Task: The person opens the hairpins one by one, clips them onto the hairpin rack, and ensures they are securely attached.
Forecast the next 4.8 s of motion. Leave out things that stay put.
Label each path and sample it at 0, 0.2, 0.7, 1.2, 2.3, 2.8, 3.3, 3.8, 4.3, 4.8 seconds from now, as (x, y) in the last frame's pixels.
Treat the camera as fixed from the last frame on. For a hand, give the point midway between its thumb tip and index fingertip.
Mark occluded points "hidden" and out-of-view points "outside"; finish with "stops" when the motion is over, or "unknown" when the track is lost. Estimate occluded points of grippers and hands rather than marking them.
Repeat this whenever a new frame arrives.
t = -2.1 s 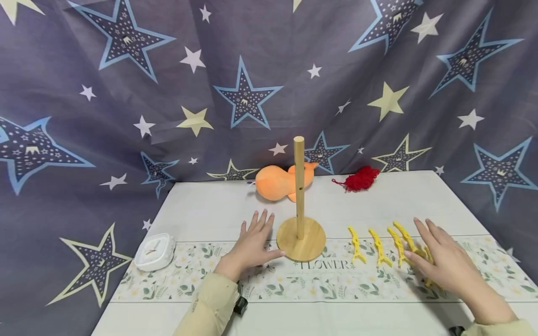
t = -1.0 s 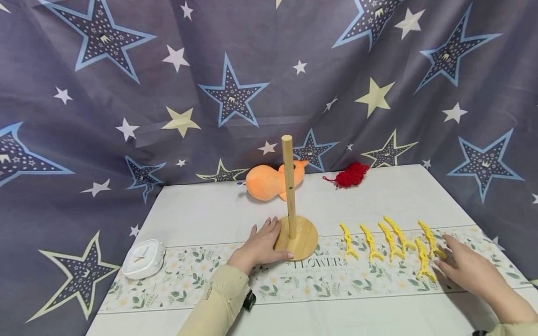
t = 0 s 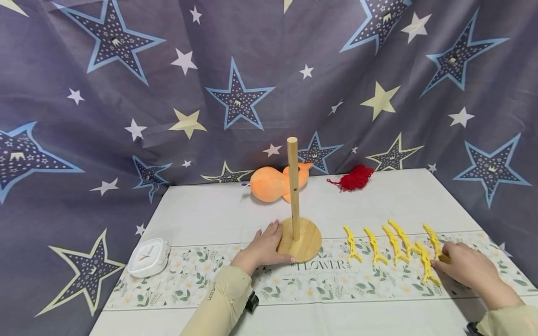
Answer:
yellow hair clip: (435, 242) (435, 242) (439, 239) (429, 220) (374, 214) (356, 214) (339, 218) (324, 220) (314, 218) (304, 220)
right hand: (430, 261) (431, 261) (440, 257) (433, 236) (384, 216) (364, 217) (347, 219) (333, 219) (321, 218) (312, 219)

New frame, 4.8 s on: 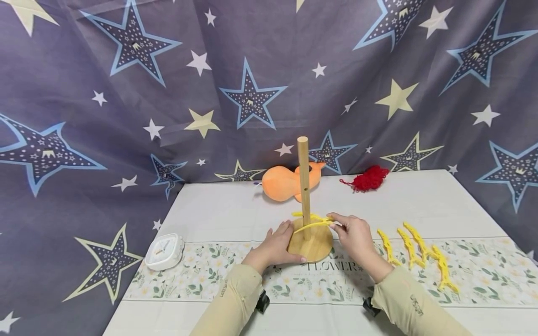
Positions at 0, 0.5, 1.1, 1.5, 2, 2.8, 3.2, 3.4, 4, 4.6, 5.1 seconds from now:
yellow hair clip: (443, 268) (443, 268) (443, 268) (443, 268) (443, 268) (443, 268) (443, 268) (443, 268) (442, 267) (450, 257) (437, 235)
right hand: (323, 219) (318, 221) (323, 219) (347, 222) (383, 228) (427, 248) (433, 262) (436, 271) (437, 288) (451, 277) (446, 248)

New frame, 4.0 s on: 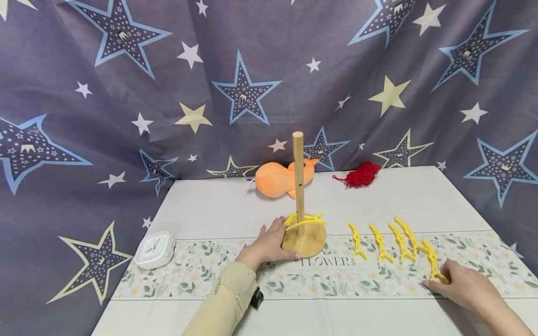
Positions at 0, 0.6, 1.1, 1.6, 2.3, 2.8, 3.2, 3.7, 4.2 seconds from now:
yellow hair clip: (433, 261) (441, 251) (428, 230) (402, 224) (372, 215) (356, 213) (340, 214) (326, 212) (313, 212)
right hand: (426, 281) (440, 270) (436, 243) (411, 233) (380, 221) (364, 218) (350, 217) (333, 214) (323, 212)

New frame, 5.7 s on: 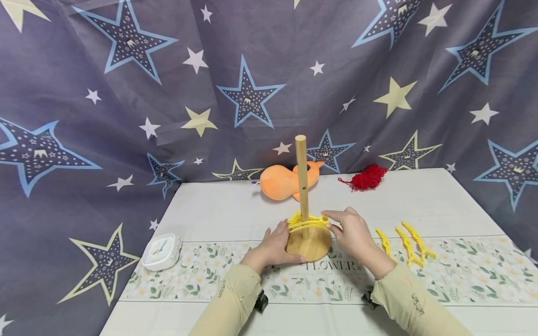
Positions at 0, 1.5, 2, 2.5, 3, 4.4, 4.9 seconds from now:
yellow hair clip: (418, 240) (418, 240) (418, 240) (418, 240) (423, 236) (388, 210) (365, 209)
right hand: (318, 218) (407, 240) (418, 250) (418, 256) (427, 250) (397, 218) (374, 213)

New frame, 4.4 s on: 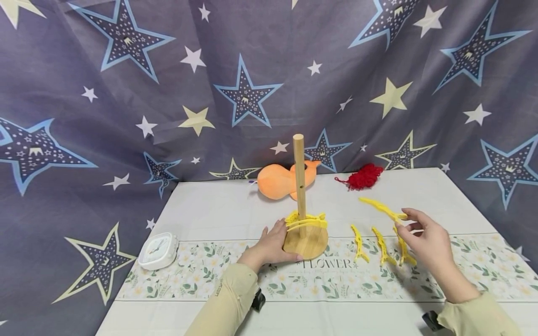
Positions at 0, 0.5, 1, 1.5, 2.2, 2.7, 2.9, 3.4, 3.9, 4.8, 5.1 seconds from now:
yellow hair clip: (384, 209) (361, 208) (340, 211) (326, 210) (311, 210) (305, 212) stops
right hand: (392, 216) (370, 212) (350, 213) (336, 212) (320, 211) (314, 212) (313, 212) (319, 210) (340, 211) (384, 228) (395, 237)

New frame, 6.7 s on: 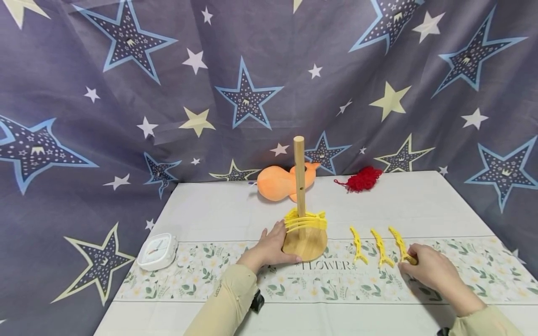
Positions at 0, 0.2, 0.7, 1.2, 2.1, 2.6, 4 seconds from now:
yellow hair clip: (400, 245) (399, 242) (394, 230) (377, 219) (348, 211) (334, 207) (305, 208)
right hand: (398, 263) (399, 258) (396, 238) (385, 225) (361, 214) (346, 208) (315, 208)

